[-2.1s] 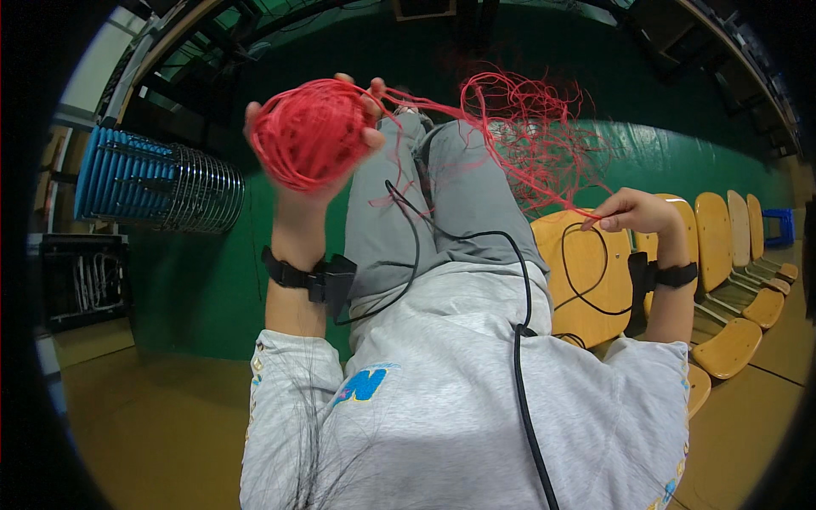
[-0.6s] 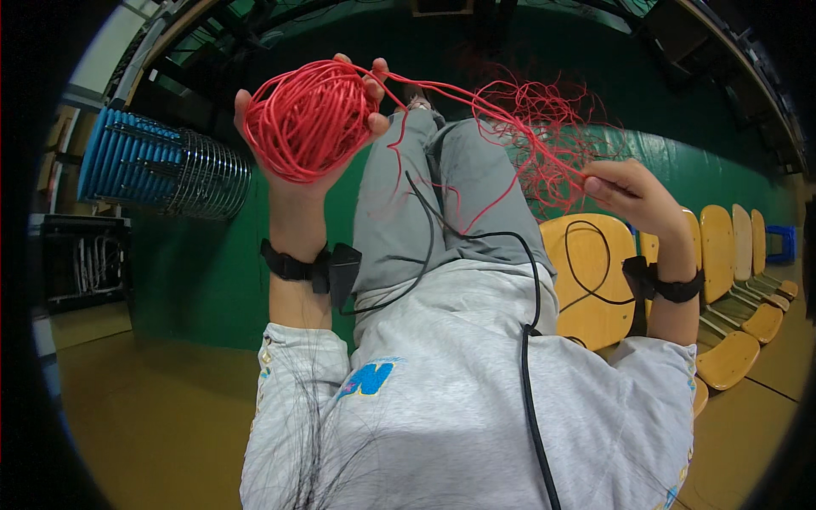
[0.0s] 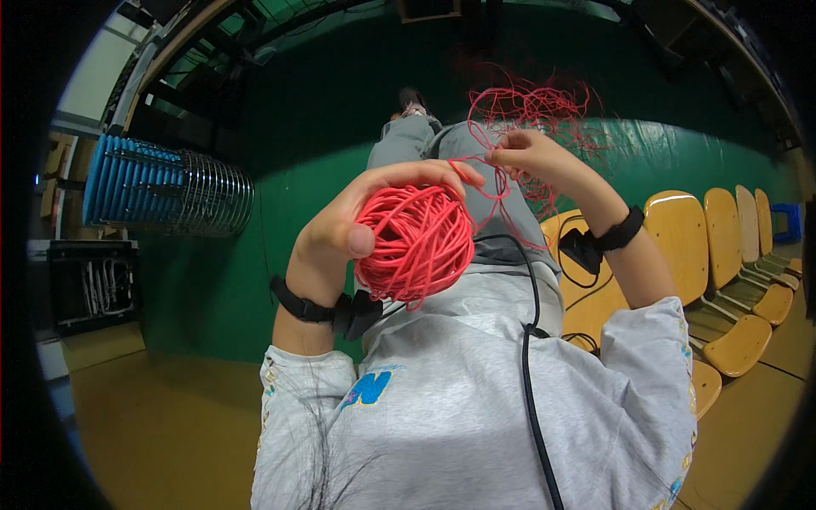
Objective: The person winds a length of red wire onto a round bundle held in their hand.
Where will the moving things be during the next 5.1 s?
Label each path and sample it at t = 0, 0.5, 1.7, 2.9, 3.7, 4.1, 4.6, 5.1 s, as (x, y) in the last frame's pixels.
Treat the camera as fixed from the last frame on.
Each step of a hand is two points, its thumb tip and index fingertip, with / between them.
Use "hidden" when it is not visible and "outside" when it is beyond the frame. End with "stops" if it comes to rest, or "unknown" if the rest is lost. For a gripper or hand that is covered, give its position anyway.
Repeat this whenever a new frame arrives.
ball of red wire: (413, 242) (258, 186) (171, 173) (142, 232) (145, 338) (146, 327) (137, 312) (177, 248)
loose tangled red wire: (529, 127) (543, 134) (517, 125) (544, 113) (543, 123) (544, 122) (545, 125) (532, 124)
left hand: (356, 244)/(463, 194) (198, 191)/(270, 127) (115, 204)/(175, 107) (127, 241)/(143, 207) (150, 359)/(151, 332) (146, 346)/(146, 320) (130, 327)/(129, 300) (139, 259)/(172, 205)
right hand: (491, 160)/(499, 166) (623, 89)/(614, 74) (511, 93)/(510, 86) (644, 80)/(639, 75) (654, 101)/(652, 106) (646, 94)/(641, 99) (649, 98)/(631, 89) (624, 102)/(611, 97)

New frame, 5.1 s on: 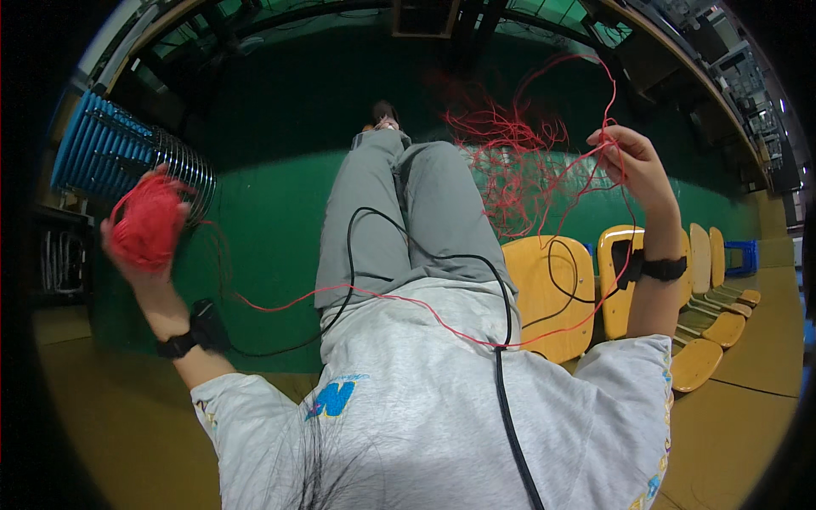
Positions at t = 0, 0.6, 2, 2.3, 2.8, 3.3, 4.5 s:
ball of red wire: (147, 222) (484, 230) (234, 178) (281, 176) (226, 209) (445, 163) (197, 135)
loose tangled red wire: (516, 153) (506, 134) (525, 153) (527, 150) (516, 144) (515, 154) (525, 149)
left hand: (106, 226)/(148, 174) (508, 230)/(526, 205) (192, 160)/(259, 136) (246, 146)/(304, 143) (120, 228)/(267, 81) (479, 160)/(476, 137) (161, 107)/(226, 89)
right hand: (604, 144)/(593, 138) (544, 138)/(533, 127) (581, 155)/(567, 142) (578, 133)/(569, 131) (556, 101)/(544, 102) (506, 108)/(493, 104) (581, 125)/(568, 115)

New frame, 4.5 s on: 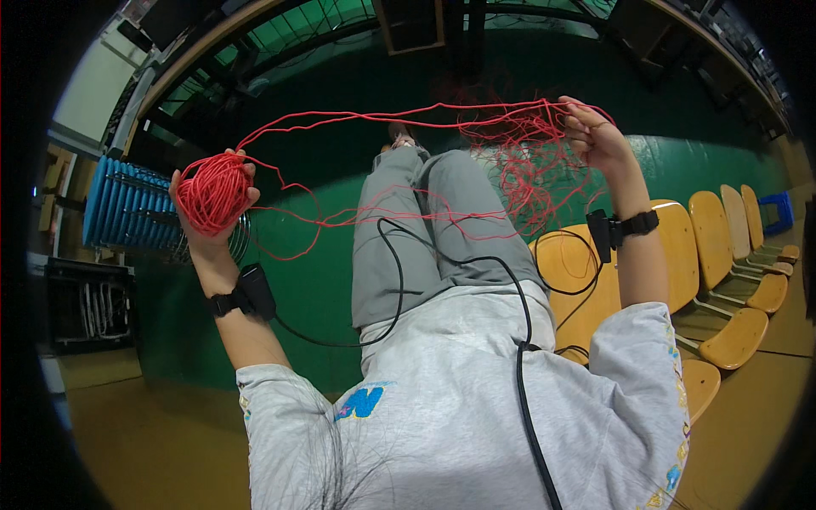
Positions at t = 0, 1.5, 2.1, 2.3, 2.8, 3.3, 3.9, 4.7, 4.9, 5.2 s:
ball of red wire: (213, 193) (179, 187) (197, 180) (177, 192) (145, 214) (160, 252) (123, 269) (193, 245) (185, 239) (154, 283)
loose tangled red wire: (525, 143) (506, 164) (504, 147) (508, 139) (522, 135) (529, 144) (506, 151) (528, 132) (541, 135) (533, 131)
left hand: (175, 175)/(229, 148) (135, 176)/(192, 137) (145, 162)/(211, 125) (129, 178)/(192, 140) (119, 215)/(157, 170) (143, 251)/(161, 229) (97, 277)/(127, 225) (157, 238)/(207, 199) (154, 245)/(187, 205) (135, 294)/(148, 254)
right hand: (574, 106)/(560, 99) (534, 88)/(495, 121) (475, 82)/(481, 85) (517, 39)/(508, 48) (601, 87)/(596, 86) (633, 133)/(630, 127) (491, 140)/(494, 125) (607, 80)/(597, 80) (658, 94)/(655, 84) (666, 132)/(668, 137)

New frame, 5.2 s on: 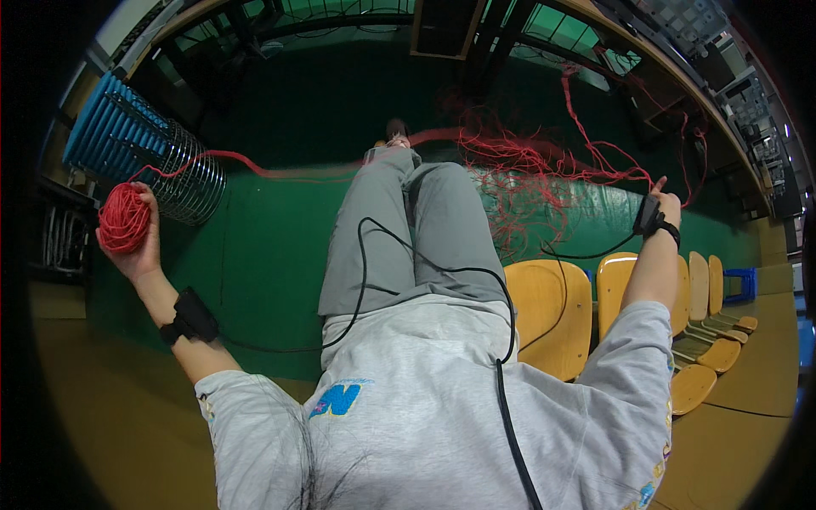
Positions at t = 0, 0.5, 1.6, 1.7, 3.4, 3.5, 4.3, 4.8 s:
ball of red wire: (124, 219) (120, 232) (97, 305) (100, 311) (339, 217) (341, 219) (341, 218) (348, 219)
loose tangled red wire: (529, 163) (529, 162) (508, 160) (508, 160) (514, 143) (515, 156) (503, 144) (503, 144)
left hand: (102, 226)/(126, 186) (97, 241)/(119, 198) (83, 310)/(85, 261) (84, 316)/(86, 265) (321, 190)/(355, 202) (322, 192)/(357, 205) (315, 191)/(355, 196) (322, 190)/(364, 195)
right hand: (655, 193)/(655, 198) (630, 141)/(613, 139) (488, 204)/(485, 193) (489, 203)/(486, 193) (659, 125)/(654, 115) (634, 148)/(633, 142) (458, 195)/(461, 173) (459, 194)/(462, 170)

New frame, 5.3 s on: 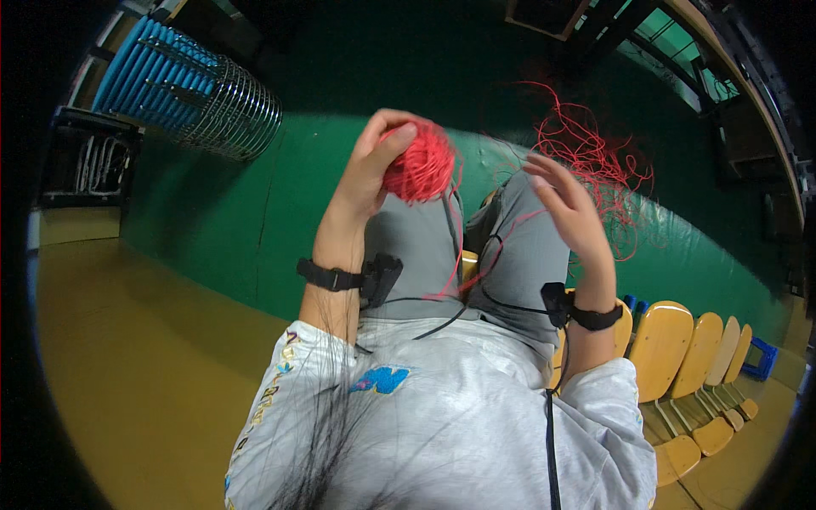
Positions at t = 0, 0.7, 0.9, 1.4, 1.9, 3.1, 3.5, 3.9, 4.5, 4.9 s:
ball of red wire: (417, 162) (391, 203) (401, 224) (417, 216) (412, 172) (488, 207) (498, 220) (507, 196) (489, 202) (489, 188)
loose tangled red wire: (587, 159) (582, 187) (585, 199) (579, 215) (572, 220) (594, 267) stops
left hand: (401, 123)/(421, 126) (463, 242)/(360, 130) (351, 228)/(348, 130) (389, 202)/(377, 134) (317, 155)/(424, 113) (378, 189)/(472, 128) (426, 202)/(451, 168) (481, 194)/(483, 146) (489, 196)/(470, 155) (492, 166)/(463, 145)
right hand: (535, 182)/(533, 157) (509, 288)/(505, 279) (492, 270)/(487, 266) (481, 277)/(477, 271) (467, 257)/(470, 263) (561, 233)/(510, 187) (576, 237)/(525, 180) (571, 199)/(531, 215) (555, 200)/(525, 227) (536, 197)/(517, 189)

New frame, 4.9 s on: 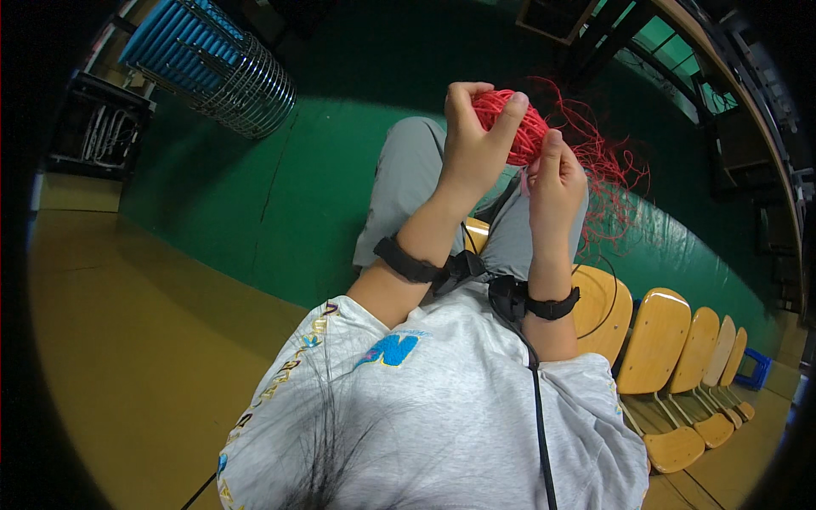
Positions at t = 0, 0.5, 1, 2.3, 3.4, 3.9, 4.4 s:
ball of red wire: (509, 126) (491, 117) (518, 150) (513, 165) (481, 118) (502, 137) (517, 157)
left hand: (514, 101)/(488, 91) (458, 89)/(467, 85) (494, 109)/(539, 119) (462, 109)/(461, 108) (495, 110)/(465, 83) (516, 155)/(508, 99) (501, 127)/(530, 115)
right hand: (550, 134)/(531, 135) (558, 140)/(555, 131) (599, 129)/(580, 166) (549, 135)/(516, 136) (531, 162)/(539, 150) (585, 144)/(587, 172) (564, 132)/(552, 138)

